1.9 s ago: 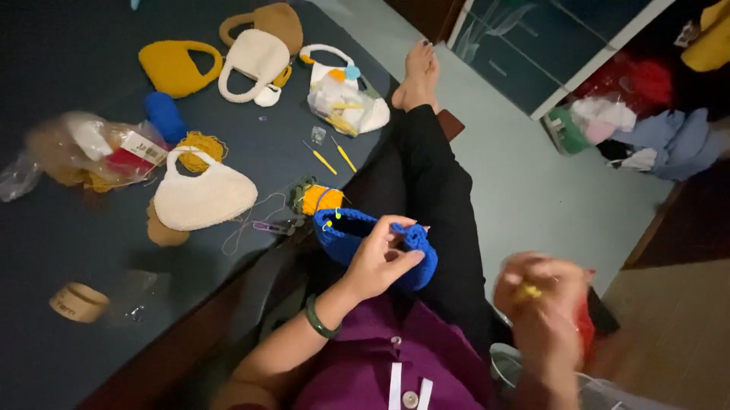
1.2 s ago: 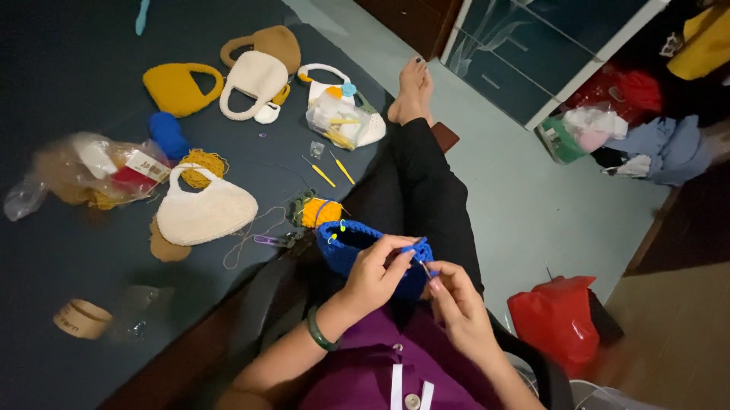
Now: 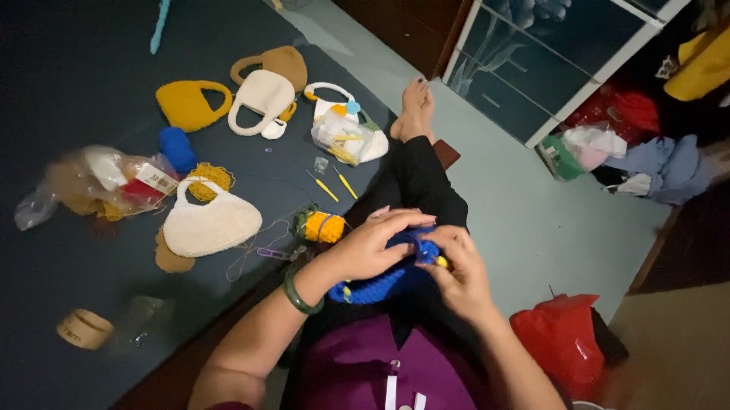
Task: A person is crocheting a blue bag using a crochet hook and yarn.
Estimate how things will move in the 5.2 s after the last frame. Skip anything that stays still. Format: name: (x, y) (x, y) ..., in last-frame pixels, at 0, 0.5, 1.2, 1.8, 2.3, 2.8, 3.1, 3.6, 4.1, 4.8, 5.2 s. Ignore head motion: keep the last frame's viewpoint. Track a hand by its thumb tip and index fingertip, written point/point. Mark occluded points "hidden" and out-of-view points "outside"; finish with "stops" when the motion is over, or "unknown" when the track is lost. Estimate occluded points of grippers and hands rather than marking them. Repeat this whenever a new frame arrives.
blue crocheted bag: (386, 278) (413, 309) (401, 291) (394, 286) stops
yellow-handled crochet hook: (440, 261) (466, 236) (432, 214) (410, 210) (412, 209) (420, 207) (424, 202) (422, 202) (422, 205) (423, 202) (432, 208)
left hand: (410, 247)/(429, 218) (422, 240)/(430, 225) (418, 208)/(425, 175) (380, 173)/(373, 145) (384, 202)/(370, 180) (412, 215)/(409, 187) (418, 217)/(410, 197) stops
right hand: (416, 262)/(421, 236) (443, 244)/(450, 202) (414, 215)/(419, 198) (399, 212)/(393, 199) (400, 210)/(393, 194) (416, 211)/(408, 188) (427, 203)/(420, 191) (426, 204)/(417, 193) (425, 206)/(418, 194) (426, 203)/(418, 190) (436, 212)/(423, 197)

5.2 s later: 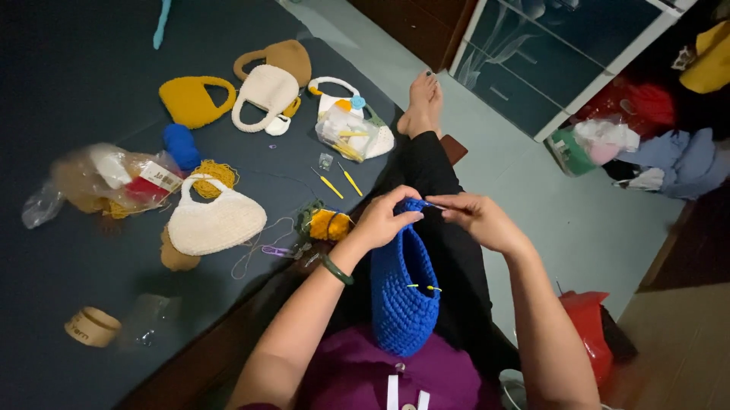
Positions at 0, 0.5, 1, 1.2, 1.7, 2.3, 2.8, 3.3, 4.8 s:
blue crocheted bag: (405, 285) (405, 284) (402, 288) (402, 288) (405, 290) (406, 290) (407, 292) (412, 309) (412, 305)
yellow-handled crochet hook: (439, 207) (435, 211) (429, 215) (427, 216) (431, 224) (434, 221) (426, 222) (446, 259) (457, 223)
left hand: (423, 217)/(422, 197) (412, 198)/(419, 192) (379, 184)/(386, 184) (378, 185)/(385, 186) (413, 213)/(420, 198) (416, 213)/(422, 202) (416, 221)/(418, 193) (428, 251)/(432, 230) (430, 229)/(422, 204)
right hand: (443, 211)/(430, 197) (408, 219)/(410, 195) (395, 217)/(398, 192) (403, 218)/(405, 192) (433, 229)/(427, 201) (440, 231)/(426, 205) (430, 233)/(424, 218) (435, 261)/(431, 257) (461, 226)/(457, 215)

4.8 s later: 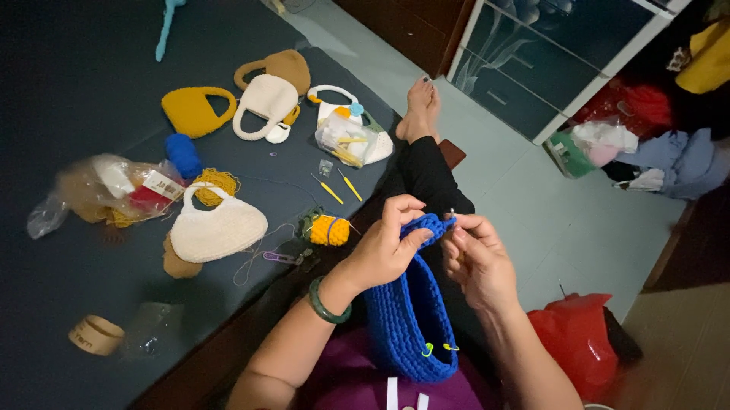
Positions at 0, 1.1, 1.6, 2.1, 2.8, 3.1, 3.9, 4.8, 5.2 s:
blue crocheted bag: (411, 307) (409, 302) (410, 295) (408, 291) (403, 290) (406, 291) (403, 291) (407, 300) (419, 318)
yellow-handled crochet hook: (454, 225) (449, 231) (450, 239) (445, 230) (434, 231) (433, 235) (430, 234) (431, 241) (448, 275)
left hand: (427, 231)/(419, 206) (427, 232)/(418, 199) (424, 222)/(421, 193) (423, 222)/(427, 200) (411, 223)/(413, 202) (413, 229)/(409, 211) (410, 227)/(406, 208) (420, 240)/(418, 222) (435, 264)/(439, 252)
right hand: (458, 228)/(454, 217) (453, 233)/(445, 222) (449, 224)/(441, 212) (439, 212)/(432, 204) (429, 216)/(421, 208) (428, 218)/(419, 211) (427, 219)/(417, 209) (433, 243)/(428, 232) (448, 283)/(451, 272)

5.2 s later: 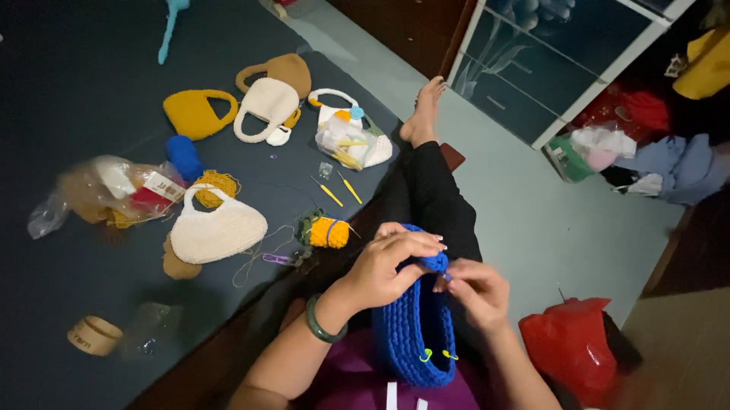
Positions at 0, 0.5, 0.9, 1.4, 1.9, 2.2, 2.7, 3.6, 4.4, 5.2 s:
blue crocheted bag: (417, 319) (416, 326) (415, 325) (414, 317) (419, 331) (426, 322) (420, 310) (401, 264) (408, 269) (403, 280)
yellow-handled crochet hook: (446, 277) (449, 294) (454, 275) (476, 265) (501, 254) (508, 243) (480, 252) (427, 228) (431, 215) (454, 224)
left hand: (434, 265)/(437, 253) (418, 271)/(434, 268) (434, 271)/(440, 254) (453, 254)/(454, 219) (473, 268)/(477, 245) (470, 252)/(482, 235) (443, 222)/(439, 225) (387, 194)/(399, 205) (414, 219)/(407, 177) (442, 221)/(439, 191)
right hand: (446, 285)/(450, 274) (439, 296)/(440, 296) (456, 285)/(455, 275) (461, 231)/(463, 255) (513, 241)/(498, 279) (498, 243)/(503, 244) (433, 253)/(441, 229) (409, 234)/(407, 215) (434, 220)/(428, 197) (453, 229)/(452, 215)

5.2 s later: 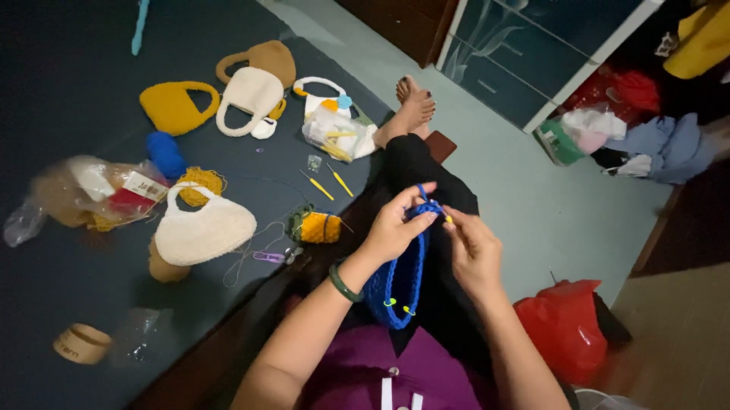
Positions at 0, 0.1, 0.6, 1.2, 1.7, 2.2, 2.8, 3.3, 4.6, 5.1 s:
blue crocheted bag: (397, 276) (397, 275) (404, 280) (405, 285) (403, 284) (403, 283) (404, 283) (410, 290) (406, 252) (464, 315)
yellow-handled crochet hook: (447, 218) (452, 221) (464, 231) (460, 228) (461, 229) (472, 237) (482, 250) (491, 228) (429, 195) (461, 227)
left hand: (435, 215)/(432, 183) (438, 215)/(436, 192) (449, 224)/(451, 200) (447, 234)/(451, 189) (447, 231)/(458, 193) (445, 233)/(461, 208) (449, 234)/(460, 227) (460, 249)/(457, 229) (409, 144)/(403, 136) (416, 198)/(404, 187)
right hand: (447, 223)/(445, 208) (450, 226)/(444, 214) (459, 233)/(460, 222) (459, 233)/(459, 225) (455, 234)/(464, 230) (473, 242)/(478, 250) (485, 250)/(484, 251) (472, 221)/(480, 243) (408, 197)/(412, 182) (438, 233)/(439, 218)

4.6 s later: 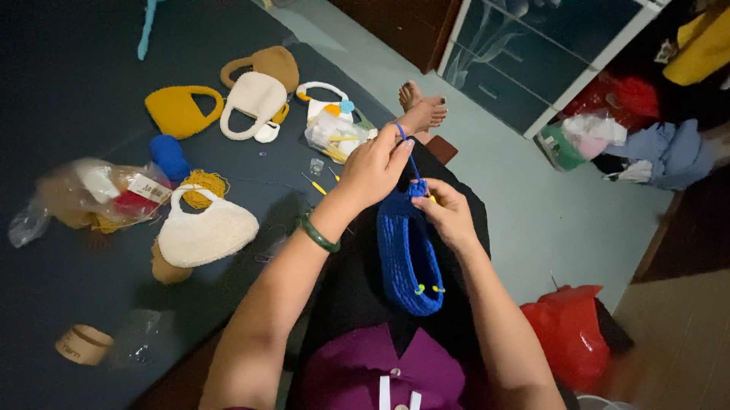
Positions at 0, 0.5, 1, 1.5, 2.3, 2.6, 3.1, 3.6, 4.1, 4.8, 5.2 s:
blue crocheted bag: (408, 253) (466, 315) (453, 314) (463, 301) (470, 305) (468, 308) (476, 298) (456, 275) (449, 273) (476, 279) (449, 295)
yellow-handled crochet hook: (431, 197) (463, 228) (462, 242) (509, 232) (521, 245) (512, 245) (539, 257) (492, 244) (476, 236) (508, 245) (522, 222)
left hand: (412, 146)/(406, 138) (418, 199)/(407, 188) (447, 249)/(450, 230) (491, 239)/(499, 219) (462, 231)/(478, 235) (499, 255)/(511, 219) (499, 248)/(505, 218) (482, 233)/(487, 213) (470, 233)/(465, 210) (486, 238)/(496, 217) (504, 241)/(514, 215)
right hand: (410, 200)/(414, 184) (440, 235)/(441, 219) (452, 246)/(459, 233) (509, 237)/(511, 217) (519, 253)/(517, 233) (519, 261)/(515, 243) (554, 267)/(518, 256) (498, 245)/(491, 243) (479, 240)/(483, 235) (527, 266)/(510, 232) (535, 233)/(516, 210)

